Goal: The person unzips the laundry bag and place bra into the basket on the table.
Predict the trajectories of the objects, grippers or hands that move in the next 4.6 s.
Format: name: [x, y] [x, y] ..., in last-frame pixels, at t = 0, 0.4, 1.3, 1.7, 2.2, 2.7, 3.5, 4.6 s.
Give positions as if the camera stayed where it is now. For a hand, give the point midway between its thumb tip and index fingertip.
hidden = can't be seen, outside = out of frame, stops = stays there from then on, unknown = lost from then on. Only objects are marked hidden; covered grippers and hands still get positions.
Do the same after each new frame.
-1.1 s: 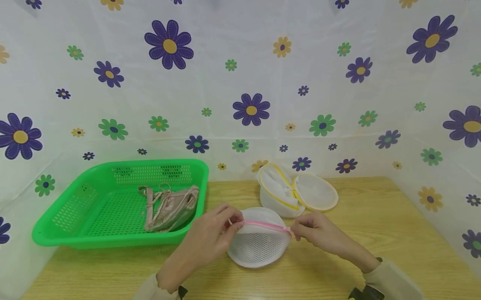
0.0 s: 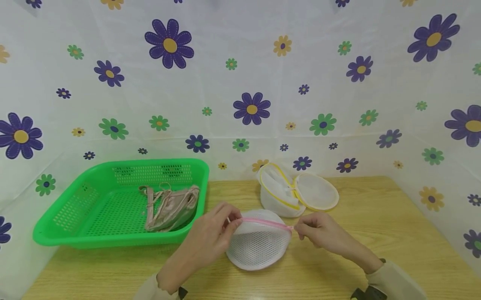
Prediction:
left hand: [233, 216] [230, 214] [227, 210] [227, 208] [232, 213] [239, 227] [247, 222] [216, 242]
right hand: [286, 228] [288, 228] [289, 229] [289, 230] [290, 226] [278, 221] [270, 231] [288, 240]

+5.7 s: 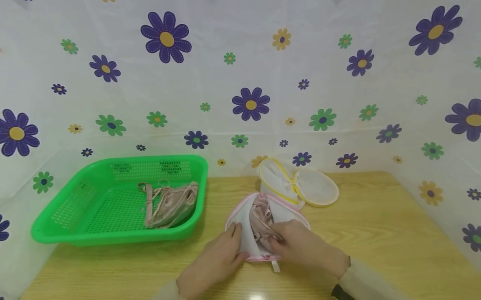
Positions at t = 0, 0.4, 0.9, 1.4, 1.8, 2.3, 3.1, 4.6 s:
pale pink satin bra: [264, 223] [267, 226] [274, 224] [272, 222] [274, 219] [277, 215] [278, 214] [286, 169]
left hand: [236, 232] [235, 233] [234, 233] [235, 235] [235, 237] [236, 237] [166, 225] [139, 229]
right hand: [264, 236] [269, 232] [273, 217] [274, 212] [275, 211] [281, 203] [280, 196] [293, 153]

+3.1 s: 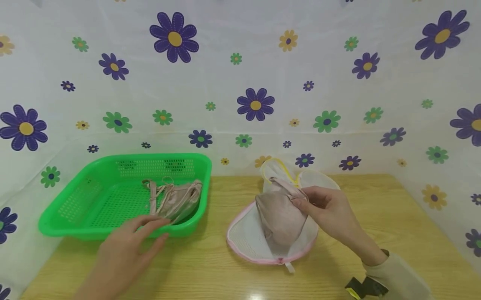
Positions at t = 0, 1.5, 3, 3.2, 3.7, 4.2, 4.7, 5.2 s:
pale pink satin bra: [282, 213] [291, 169] [241, 123] [232, 117] [211, 102] [179, 93] [171, 159] [171, 199]
left hand: [170, 222] [144, 225] stops
right hand: [283, 196] [297, 154] [248, 105] [241, 97] [220, 79] [193, 73] [173, 142] [174, 185]

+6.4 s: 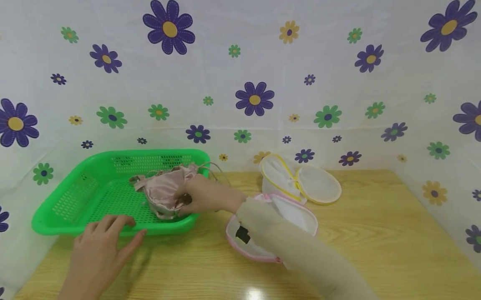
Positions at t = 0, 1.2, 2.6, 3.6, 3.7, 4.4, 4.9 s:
white mesh laundry bag with pink zipper: [272, 229] [272, 229] [272, 229] [272, 229] [272, 229] [271, 227] [300, 242]
pale pink satin bra: [168, 192] [171, 195] [168, 197] [150, 205] stops
right hand: [175, 202] [210, 173] [179, 178] [170, 204] [170, 201] [249, 235] [279, 256]

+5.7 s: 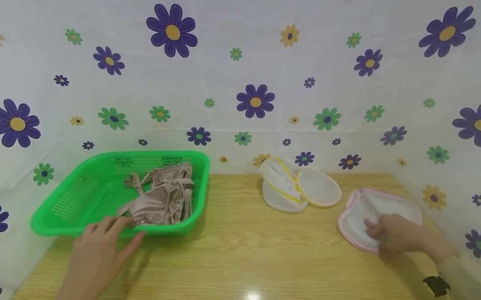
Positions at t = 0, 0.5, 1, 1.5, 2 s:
white mesh laundry bag with pink zipper: [379, 219] [378, 208] [376, 201] [375, 195] [375, 192]
right hand: [357, 235] [355, 224] [354, 217] [352, 210] [351, 206]

